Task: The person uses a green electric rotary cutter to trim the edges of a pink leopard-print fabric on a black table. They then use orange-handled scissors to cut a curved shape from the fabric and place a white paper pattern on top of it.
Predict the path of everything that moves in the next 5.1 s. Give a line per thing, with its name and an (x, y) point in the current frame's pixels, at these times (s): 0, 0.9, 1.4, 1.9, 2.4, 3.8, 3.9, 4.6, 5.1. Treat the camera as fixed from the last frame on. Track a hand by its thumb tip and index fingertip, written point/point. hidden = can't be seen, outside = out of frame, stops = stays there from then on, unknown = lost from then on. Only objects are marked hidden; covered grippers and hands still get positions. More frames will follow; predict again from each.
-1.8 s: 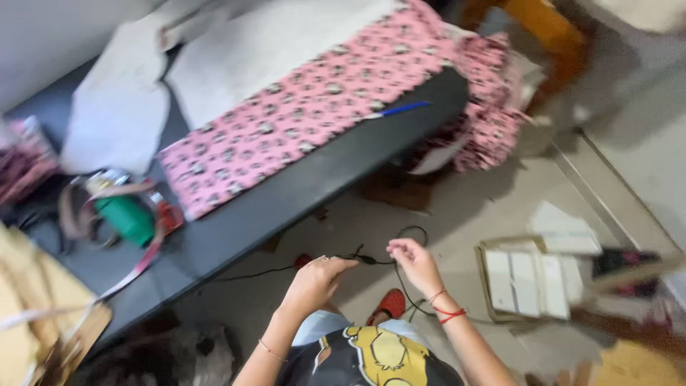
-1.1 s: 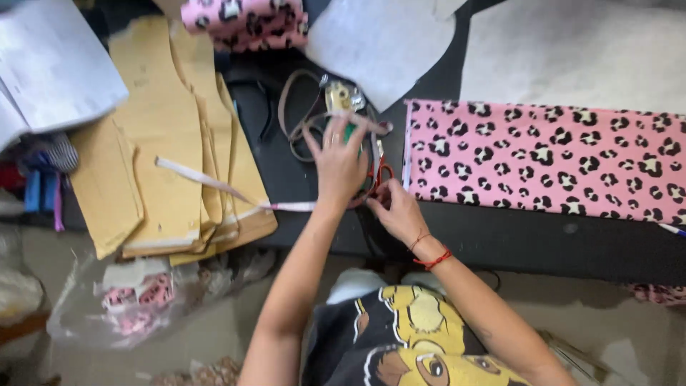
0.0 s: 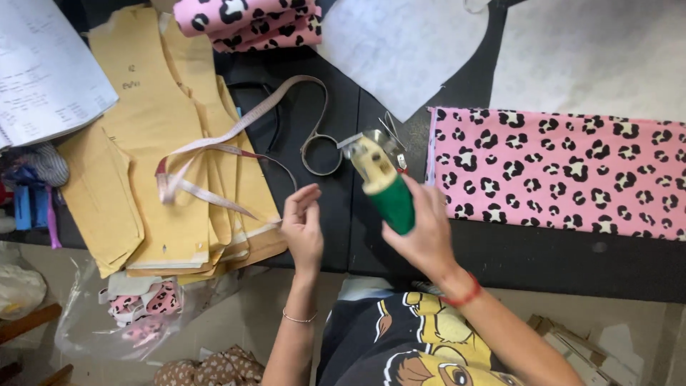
green electric rotary cutter: (384, 188) outside outside outside outside outside outside outside outside
left hand: (312, 202)/(312, 185) (505, 229)/(520, 226) outside outside outside outside outside outside outside
right hand: (387, 225)/(404, 176) outside/(663, 249) outside outside outside outside outside outside outside

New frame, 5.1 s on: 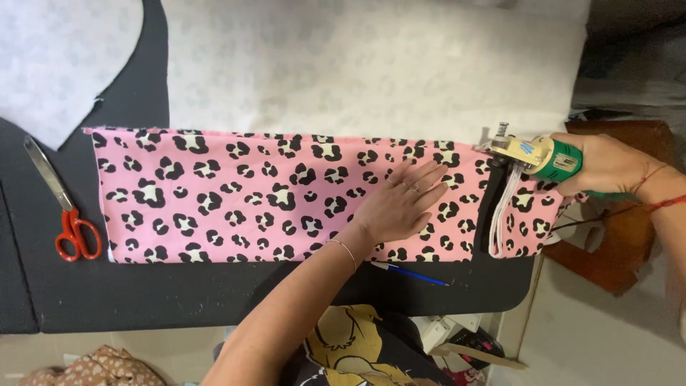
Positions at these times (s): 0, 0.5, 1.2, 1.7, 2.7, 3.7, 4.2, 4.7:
green electric rotary cutter: (547, 160) (508, 148) (439, 140) (384, 132) (386, 144) (412, 355) (214, 346) (178, 327)
left hand: (435, 214)/(449, 186) (430, 215)/(442, 183) (429, 218)/(443, 186) (430, 215)/(443, 185) (430, 217)/(442, 190) (328, 256)/(349, 241) (107, 286)/(109, 269) (134, 297)/(115, 270)
right hand: (565, 192)/(534, 156) (525, 181)/(503, 150) (460, 171)/(444, 144) (405, 163)/(384, 133) (413, 183)/(402, 149) (394, 376)/(402, 358) (195, 374)/(218, 357) (150, 340)/(183, 323)

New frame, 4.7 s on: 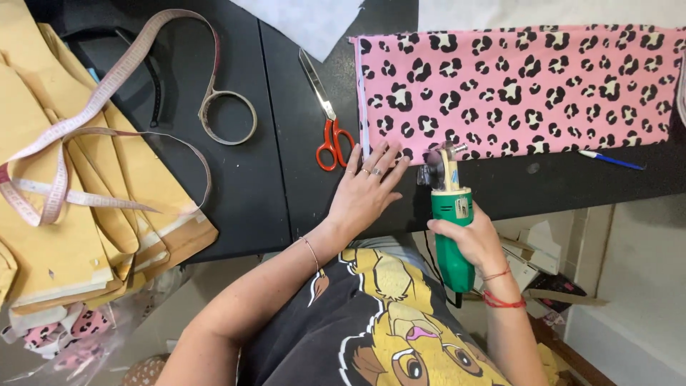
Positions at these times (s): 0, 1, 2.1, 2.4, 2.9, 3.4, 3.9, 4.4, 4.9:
green electric rotary cutter: (451, 212) (458, 169) (433, 146) (437, 122) (445, 81) (459, 79) (533, 198) (372, 270) (419, 260)
small pink leopard-print fabric offcut: hidden hidden hidden hidden (393, 99) (397, 102) (386, 168) (127, 371) outside
left hand: (401, 194)/(410, 157) (397, 179)/(405, 159) (397, 132)/(388, 50) (398, 132)/(388, 49) (400, 133)/(389, 52) (385, 126)/(371, 74) (389, 196)/(382, 178) (116, 371)/(107, 366) (145, 337)/(130, 328)
right hand: (430, 226)/(446, 213) (446, 195)/(454, 176) (393, 157)/(413, 157) (397, 132)/(416, 129) (409, 94)/(426, 91) (434, 106)/(454, 59) (515, 224)/(505, 205) (362, 294)/(359, 255) (405, 271)/(404, 260)

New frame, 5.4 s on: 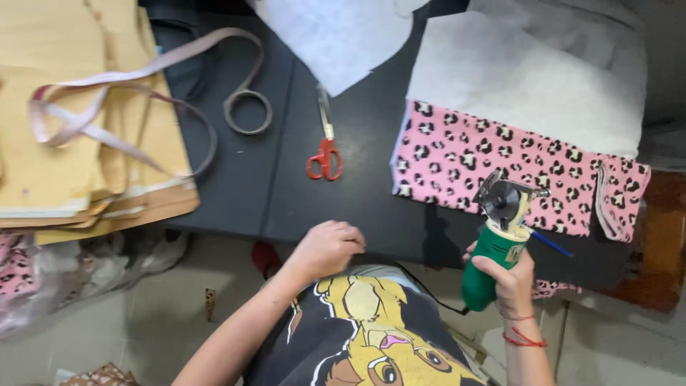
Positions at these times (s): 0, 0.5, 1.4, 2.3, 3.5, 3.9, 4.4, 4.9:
green electric rotary cutter: (497, 241) (582, 162) (540, 103) (527, 93) (499, 111) (482, 119) (474, 117) (472, 116)
left hand: (348, 249)/(361, 252) (481, 216)/(488, 202) (485, 210)/(488, 203) (485, 142)/(477, 107) (438, 142)/(438, 127) stops
right hand: (475, 259)/(481, 247) (588, 184)/(579, 160) (565, 117)/(527, 99) (558, 98)/(515, 97) (523, 122)/(481, 103) (496, 139)/(478, 120) (485, 139)/(472, 119) (482, 140)/(470, 120)

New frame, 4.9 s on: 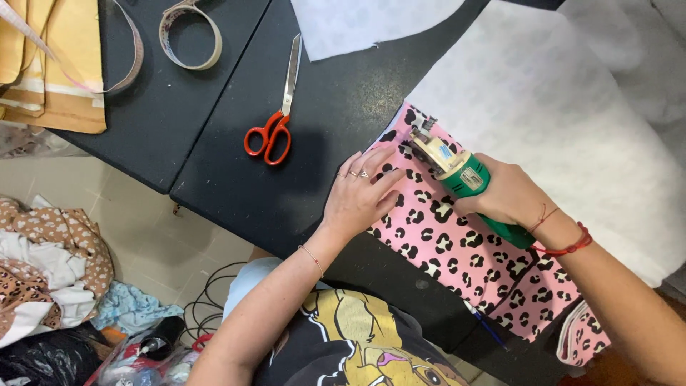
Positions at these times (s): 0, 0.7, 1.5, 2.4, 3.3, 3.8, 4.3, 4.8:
green electric rotary cutter: (463, 174) (469, 178) (450, 161) (442, 155) (468, 174) (464, 172) (459, 179) (465, 192)
left hand: (399, 188)/(403, 171) (394, 188)/(399, 170) (393, 188)/(398, 170) (389, 189)/(394, 168) (389, 187)/(394, 162) (369, 153)/(362, 138) (394, 132)/(383, 128) (409, 137)/(396, 129)
right hand: (453, 212)/(463, 174) (458, 214)/(468, 178) (441, 202)/(450, 163) (434, 197)/(445, 159) (472, 213)/(469, 178) (461, 207)/(459, 173) (451, 215)/(455, 175) (453, 225)/(460, 185)

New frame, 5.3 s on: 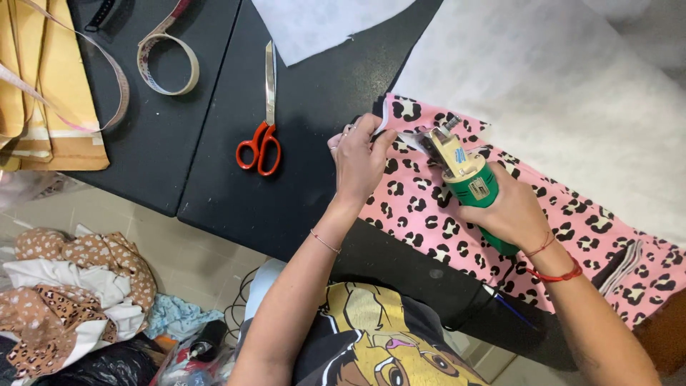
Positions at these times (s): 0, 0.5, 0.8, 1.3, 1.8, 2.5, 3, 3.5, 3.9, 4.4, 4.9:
green electric rotary cutter: (469, 181) (486, 194) (479, 198) (506, 246) (508, 189) (496, 161) (469, 148) (453, 137) (457, 145) (452, 137) (442, 129)
left hand: (396, 133)/(384, 138) (397, 132)/(384, 136) (391, 131)/(379, 137) (387, 121)/(379, 134) (415, 159)/(414, 141) (397, 163)/(382, 129) (399, 160)/(380, 136) (398, 158)/(379, 145) stops
right hand: (456, 213)/(472, 178) (466, 220)/(468, 196) (457, 213)/(464, 195) (497, 284)/(503, 242) (509, 230)/(501, 193) (504, 202)/(499, 160) (472, 187)/(470, 148) (454, 173)/(453, 133) (460, 181)/(453, 130) (452, 174)/(449, 133) (443, 171)/(444, 129)

